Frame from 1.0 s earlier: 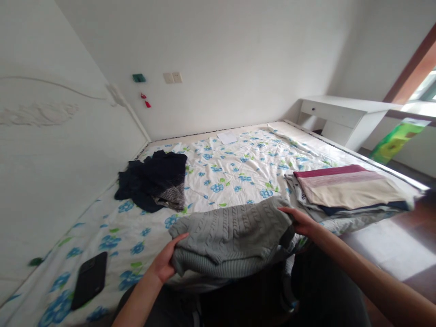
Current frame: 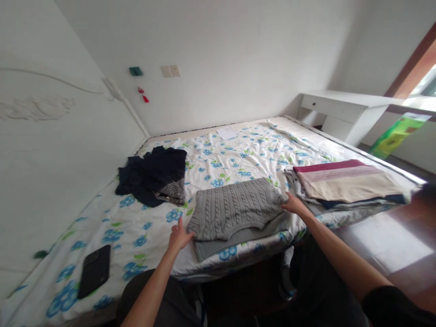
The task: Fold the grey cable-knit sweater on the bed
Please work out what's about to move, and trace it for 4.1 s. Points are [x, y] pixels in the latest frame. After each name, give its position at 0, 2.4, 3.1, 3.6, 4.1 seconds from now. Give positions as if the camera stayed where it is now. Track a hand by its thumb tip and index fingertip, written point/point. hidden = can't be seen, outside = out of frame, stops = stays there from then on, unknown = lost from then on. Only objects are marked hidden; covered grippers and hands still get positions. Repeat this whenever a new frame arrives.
left hand: [197, 228]/[191, 214] [200, 212]/[198, 218] [207, 205]/[205, 208] [205, 209]/[200, 206] unknown
right hand: [281, 207]/[280, 198] [274, 194]/[281, 199] [264, 191]/[267, 192] unknown

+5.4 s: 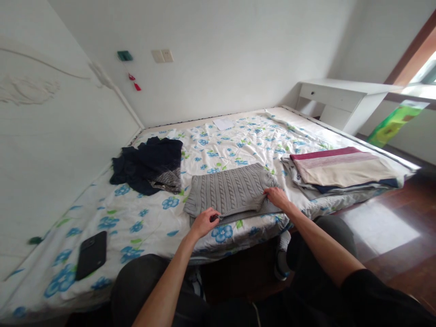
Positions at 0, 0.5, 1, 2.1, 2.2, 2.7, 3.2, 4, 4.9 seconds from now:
left hand: [218, 219]/[221, 217] [220, 227]/[223, 222] [222, 226]/[223, 225] [191, 182]/[194, 176] [192, 182]/[197, 177] [188, 181]/[189, 178] [203, 190]/[198, 185] [208, 198]/[199, 185] [208, 198]/[198, 185]
right hand: [270, 195]/[264, 194] [269, 206]/[265, 203] [259, 216]/[256, 214] [253, 212]/[255, 214] [253, 212]/[255, 214] [253, 211]/[254, 213] [253, 211]/[254, 213] [222, 186]/[221, 178] [246, 176]/[247, 171]

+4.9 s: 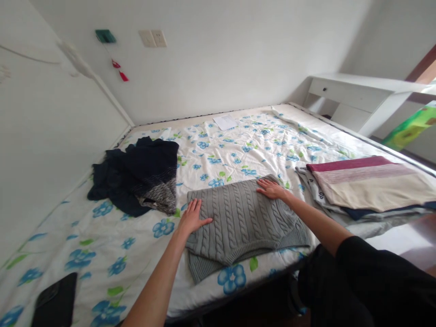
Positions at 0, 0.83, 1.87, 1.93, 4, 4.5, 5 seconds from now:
left hand: [211, 219]/[199, 201] [211, 218]/[200, 201] [212, 217]/[199, 201] [213, 217]/[199, 201] [243, 263]/[245, 232] [206, 244]/[196, 246] [202, 253]/[192, 250]
right hand: [257, 190]/[256, 182] [274, 177]/[278, 176] [275, 189]/[278, 194] [276, 191]/[279, 196] [284, 204]/[288, 204] [286, 210]/[292, 210] [290, 214]/[296, 215]

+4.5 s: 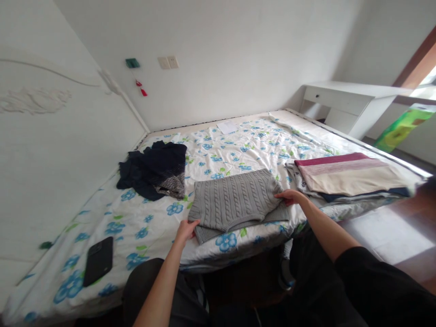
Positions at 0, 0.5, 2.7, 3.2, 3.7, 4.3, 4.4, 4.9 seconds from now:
left hand: [206, 217]/[199, 220] [204, 224]/[196, 222] [204, 240]/[206, 238] [226, 232]/[228, 226] [226, 233]/[228, 231] [214, 206]/[216, 199] [214, 202]/[214, 192] [213, 201]/[206, 190]
right hand: [273, 197]/[279, 197] [276, 200]/[282, 201] [286, 214]/[286, 211] [266, 216]/[258, 214] [272, 218]/[264, 217] [262, 216]/[263, 218] [261, 217]/[262, 218] [236, 197]/[238, 192]

